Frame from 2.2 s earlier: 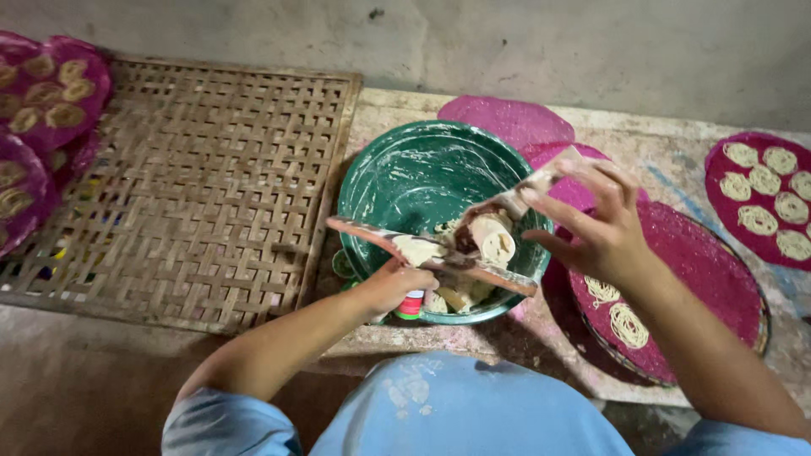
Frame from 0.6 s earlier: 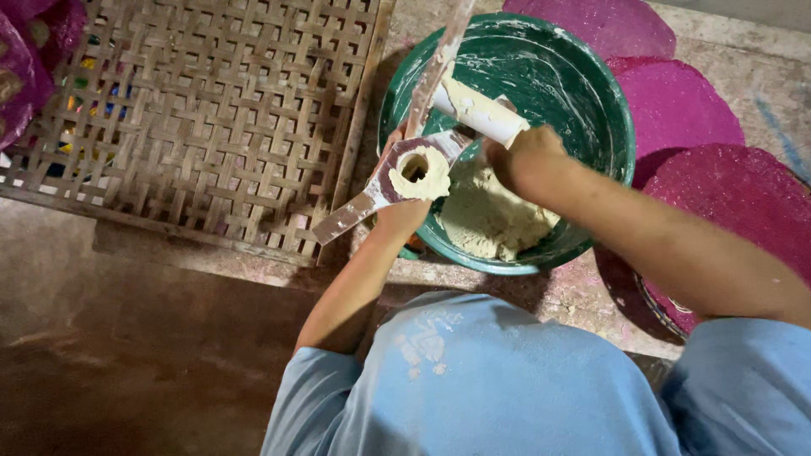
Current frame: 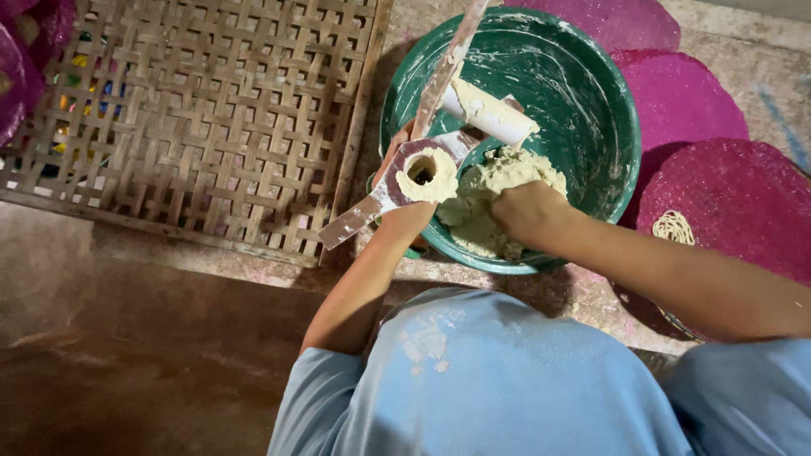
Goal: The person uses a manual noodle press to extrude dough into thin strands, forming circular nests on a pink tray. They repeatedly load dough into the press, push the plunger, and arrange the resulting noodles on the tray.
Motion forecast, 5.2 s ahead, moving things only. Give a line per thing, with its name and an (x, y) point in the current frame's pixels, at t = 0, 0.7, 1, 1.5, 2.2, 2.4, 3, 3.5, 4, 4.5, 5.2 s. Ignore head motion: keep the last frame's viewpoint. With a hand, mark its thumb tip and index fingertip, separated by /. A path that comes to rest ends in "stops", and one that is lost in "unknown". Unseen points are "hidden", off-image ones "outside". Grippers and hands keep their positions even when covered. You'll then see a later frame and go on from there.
wooden noodle press barrel with handles: (421, 174) (490, 177) (447, 145) (461, 126) (486, 171) (444, 155) (439, 137) (462, 131) (534, 216) (660, 323) outside
wooden noodle press plunger with handles: (454, 94) (557, 131) (511, 88) (509, 34) (557, 138) (503, 114) (496, 61) (506, 45) (700, 183) outside outside
thin wooden spatula: hidden hidden (531, 166) (543, 147) (524, 168) (518, 176) (505, 138) (501, 148) (482, 175) (465, 199) (465, 199)
round woven tray with dark pink mesh liner: (732, 236) (732, 236) (732, 236) (732, 236) (732, 236) (732, 236) (732, 236) (732, 236) (732, 236) (732, 236) (696, 237)
left hand: (450, 162)/(423, 122) (486, 180)/(502, 136) (466, 163)/(470, 141) (485, 130)/(482, 88) (498, 192)/(526, 146) (465, 176)/(466, 127) (467, 139)/(456, 94) (478, 141)/(462, 71) (545, 231)/(551, 231) (694, 336)/(681, 313) (658, 173)/(641, 140)
right hand: (507, 216)/(507, 214) (575, 202)/(565, 194) (619, 212)/(603, 182) (563, 184)/(551, 145) (536, 199)/(537, 191) (620, 204)/(618, 189) (545, 177)/(532, 130) (527, 187)/(521, 148) (772, 228)/(691, 135) outside outside

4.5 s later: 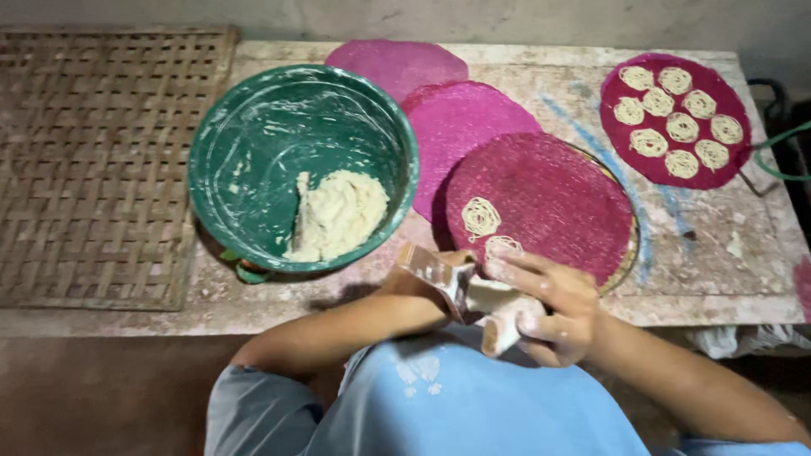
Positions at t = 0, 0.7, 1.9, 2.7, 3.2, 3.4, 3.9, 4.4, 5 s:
wooden noodle press barrel with handles: (454, 286) (613, 208) (519, 248) (495, 224) (506, 214) (509, 206) (497, 205) (541, 187) (505, 185)
wooden noodle press plunger with handles: (509, 314) (680, 247) (561, 223) (529, 210) (541, 201) (542, 194) (546, 202) (601, 168) (534, 171)
round woven tray with dark pink mesh liner: (542, 215) (532, 221) (547, 236) stops
left hand: (479, 289)/(471, 274) (471, 172)/(452, 149) (467, 167)/(491, 141) (443, 138)/(463, 138) (451, 143)/(485, 152) (466, 188)/(484, 195) (517, 206)/(515, 188) (529, 203)/(558, 166) (447, 101)/(464, 106)
right hand: (517, 327)/(517, 309) (629, 317)/(605, 252) (611, 263)/(614, 302) (567, 240)/(552, 283) (579, 230)/(561, 260) (577, 223)/(557, 251) (576, 251)/(557, 238) (651, 209)/(577, 237) (564, 194)/(556, 235)

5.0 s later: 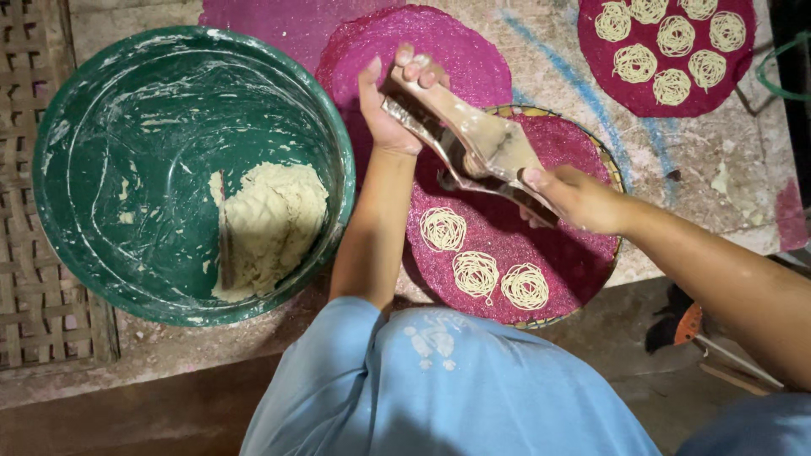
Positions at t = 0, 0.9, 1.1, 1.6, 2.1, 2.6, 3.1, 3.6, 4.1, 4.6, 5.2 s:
wooden noodle press barrel with handles: (464, 167) (476, 143) (481, 135) (498, 207) (504, 220) (513, 217) (526, 194) (542, 228) (565, 239) (569, 234) (589, 206)
wooden noodle press plunger with handles: (497, 146) (513, 124) (516, 116) (541, 187) (535, 202) (543, 198) (561, 185) (584, 213) (599, 229) (603, 225) (625, 200)
left hand: (374, 63)/(398, 68) (398, 45)/(447, 52) (428, 101)/(459, 126) (403, 121)/(465, 95) (434, 115)/(456, 136) (444, 110)/(464, 132) (487, 128)/(517, 160) (473, 135)/(513, 132) (506, 124)/(529, 156) (505, 128)/(527, 153) (550, 155)/(557, 180)
right hand: (534, 171)/(528, 211) (551, 150)/(544, 185) (554, 144)/(542, 174) (587, 208)/(559, 253) (570, 228)/(567, 266) (577, 223)/(575, 265) (594, 216)/(583, 237) (622, 243)/(597, 280) (634, 254)/(628, 287) (638, 246)/(634, 280) (662, 230)/(649, 248)

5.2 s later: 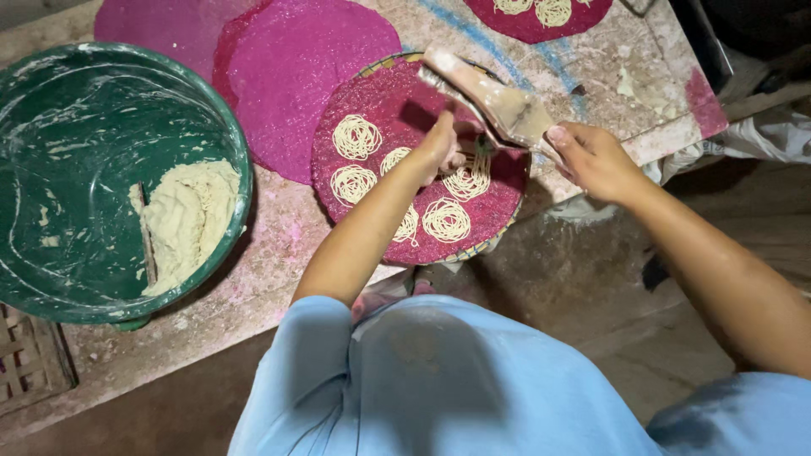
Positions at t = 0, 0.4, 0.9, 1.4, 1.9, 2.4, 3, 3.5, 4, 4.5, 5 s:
wooden noodle press barrel with handles: (488, 130) (472, 100) (151, 369) outside (16, 256) (13, 262) (25, 258) (28, 250) (101, 240) (36, 222) (63, 223)
wooden noodle press plunger with handles: (517, 115) (509, 81) (255, 358) (43, 300) (23, 159) outside (7, 173) (13, 164) (103, 156) (5, 143) (31, 133)
thin wooden spatula: (146, 237) (146, 237) (146, 237) hidden hidden hidden hidden hidden (164, 202) (64, 204) (133, 203)
left hand: (448, 97)/(471, 123) (424, 140)/(423, 102) (178, 431)/(251, 376) outside (64, 245)/(52, 235) (44, 229)/outside (58, 227)/outside (64, 225)/(21, 211) (128, 244)/(91, 200) (62, 209)/(43, 193) (78, 212)/(34, 180)
right hand: (555, 132)/(555, 157) (530, 130)/(529, 117) (307, 345)/(307, 297) (206, 222)/(191, 209) (181, 189)/(153, 172) (192, 227)/(195, 219) (149, 199)/(134, 191) (281, 235)/(285, 229) (184, 206)/(193, 192) (95, 212)/(75, 204) (114, 218)/(124, 199)

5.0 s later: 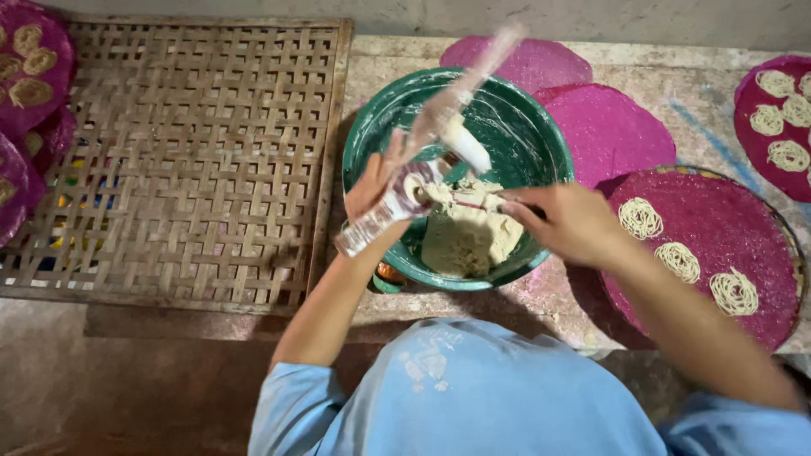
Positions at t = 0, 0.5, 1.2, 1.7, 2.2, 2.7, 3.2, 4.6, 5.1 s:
wooden noodle press barrel with handles: (413, 190) (358, 167) (495, 248) (513, 265) (522, 298) (741, 278) outside (671, 253) (677, 251)
wooden noodle press plunger with handles: (446, 122) (394, 106) (634, 228) (627, 283) (584, 296) (808, 314) outside (709, 246) (714, 242)
thin wooden spatula: (479, 199) (486, 217) hidden hidden (440, 237) stops
round woven tray with dark pink mesh liner: (702, 263) (702, 263) (702, 263) (702, 263) (702, 263) (702, 263) (656, 261) (714, 255) (714, 255)
left hand: (430, 187)/(417, 152) (386, 177)/(383, 159) (517, 272)/(515, 240) (522, 294)/(530, 254) (561, 325)/(563, 301) (685, 209)/(690, 185) (566, 204)/(569, 200) (636, 155)/(650, 168) (633, 150)/(648, 163)
right hand: (503, 209)/(499, 196) (537, 230)/(524, 222) (658, 226)/(697, 174) (640, 302)/(642, 258) (591, 328)/(593, 269) (786, 387)/(754, 322) outside (731, 282)/(711, 310) (737, 273)/(726, 307)

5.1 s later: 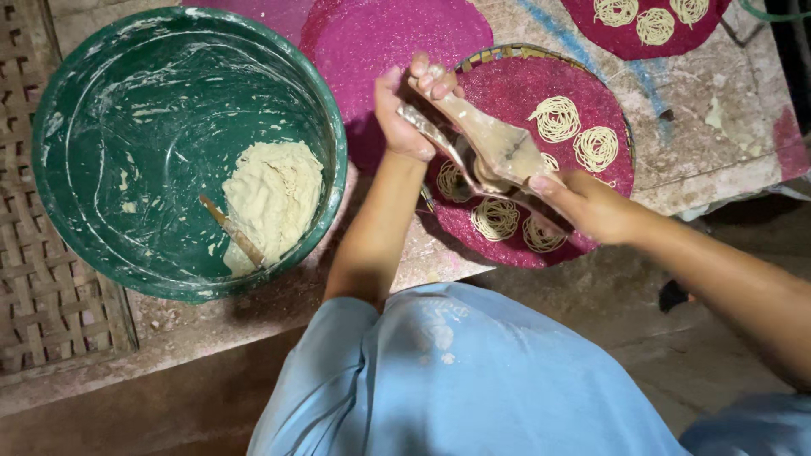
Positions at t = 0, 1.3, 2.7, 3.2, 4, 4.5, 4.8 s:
wooden noodle press barrel with handles: (475, 172) (525, 143) (522, 106) (492, 132) (458, 104) (474, 81) (468, 67)
wooden noodle press plunger with handles: (507, 152) (557, 118) (551, 93) (518, 105) (476, 83) (494, 62) (493, 51)
left hand: (396, 66)/(413, 80) (440, 24)/(470, 51) (474, 74)/(491, 98) (391, 15)/(443, 23) (358, 18)/(390, 41) (407, 10)/(458, 18) (419, 58)/(433, 59)
right hand: (538, 179)/(543, 212) (595, 138)/(584, 183) (589, 117)/(584, 141) (555, 118)/(545, 159) (512, 97)/(515, 118) (532, 71)/(529, 88) (530, 66)/(522, 80)

